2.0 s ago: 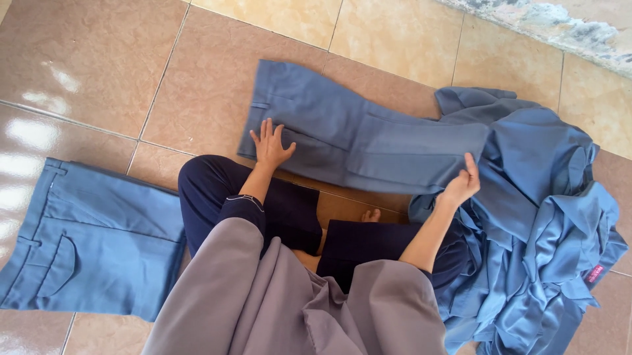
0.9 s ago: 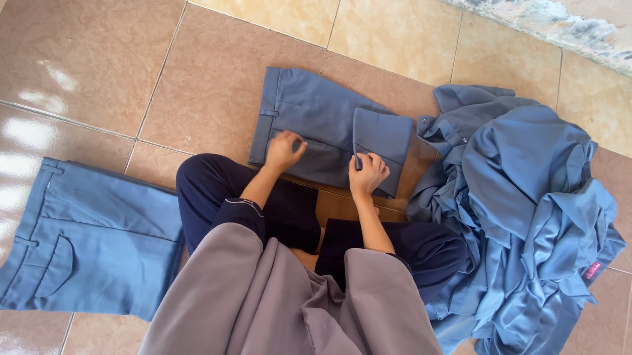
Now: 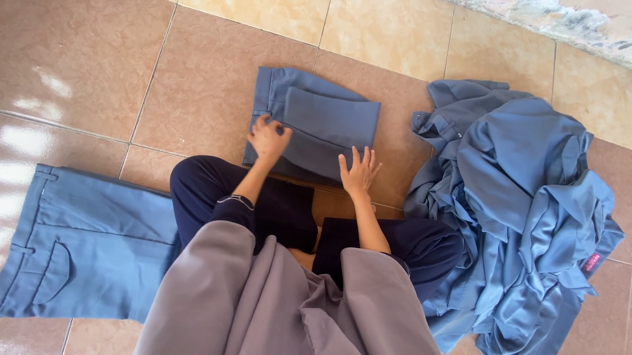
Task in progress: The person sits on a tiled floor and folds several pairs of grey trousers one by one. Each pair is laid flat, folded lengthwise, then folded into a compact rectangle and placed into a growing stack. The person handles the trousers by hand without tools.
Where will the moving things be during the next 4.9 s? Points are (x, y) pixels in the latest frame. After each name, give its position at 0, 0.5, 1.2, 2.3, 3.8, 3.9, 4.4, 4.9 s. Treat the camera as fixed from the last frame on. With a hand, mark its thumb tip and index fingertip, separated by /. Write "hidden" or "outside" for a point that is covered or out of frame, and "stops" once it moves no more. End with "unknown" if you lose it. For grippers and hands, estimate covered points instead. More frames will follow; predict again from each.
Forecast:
grey-blue trousers: (313, 126) (301, 126) (317, 127) (333, 127) (333, 130) (332, 132) stops
left hand: (285, 130)/(281, 129) (286, 147)/(269, 122) (268, 137)/(271, 113) (286, 161)/(288, 149) (301, 152)/(289, 152) (297, 150)/(285, 153) (302, 162)/(285, 159) (298, 148)/(278, 126)
right hand: (340, 155)/(353, 149) (340, 168)/(351, 148) (320, 185)/(322, 181) (339, 195)/(344, 166) (348, 172)/(363, 169) (351, 174)/(364, 170) (350, 181)/(363, 179) (365, 168)/(381, 172)

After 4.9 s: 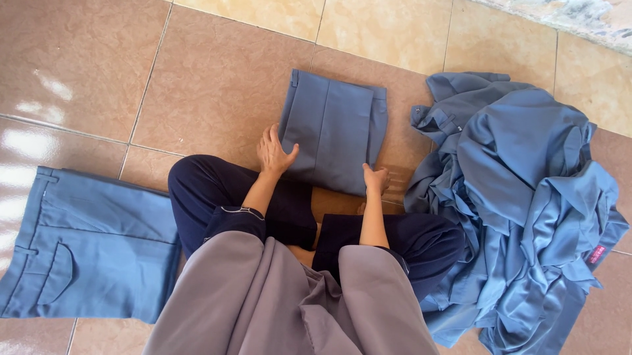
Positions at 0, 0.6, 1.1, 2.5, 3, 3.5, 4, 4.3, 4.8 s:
grey-blue trousers: (331, 132) (339, 133) (362, 116) (331, 133) (328, 128) stops
left hand: (297, 146)/(276, 124) (327, 193)/(333, 154) (362, 184)/(363, 172) (291, 136)/(281, 134) (286, 127)/(280, 119) (297, 157)/(282, 156) (299, 163)/(285, 158) (297, 160)/(287, 157) (295, 174)/(282, 162)
right hand: (366, 164)/(382, 168) (362, 155)/(377, 139) (297, 149)/(303, 121) (365, 163)/(373, 159) (371, 146)/(377, 136) (353, 162)/(368, 169) (352, 166)/(366, 163) (355, 160)/(369, 157) (347, 177)/(364, 173)

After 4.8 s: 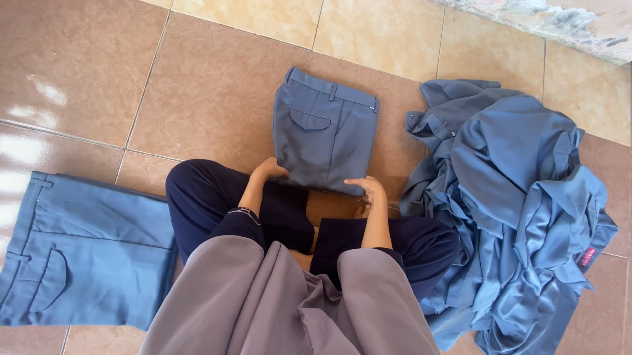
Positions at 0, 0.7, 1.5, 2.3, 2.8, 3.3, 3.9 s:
grey-blue trousers: (324, 132) (322, 125) (322, 127) (319, 145) (326, 146) (323, 131) (177, 147)
left hand: (292, 178)/(279, 166) (283, 158)/(270, 152) (278, 155)/(266, 150) (287, 145)/(277, 143) (290, 135)/(288, 140) (280, 124)/(275, 143) (120, 168)/(128, 182)
right hand: (343, 181)/(360, 177) (335, 179)/(354, 163) (351, 172)/(359, 177) (349, 169)/(356, 167) (355, 152)/(369, 157) (358, 144)/(376, 143) (211, 146)/(258, 134)

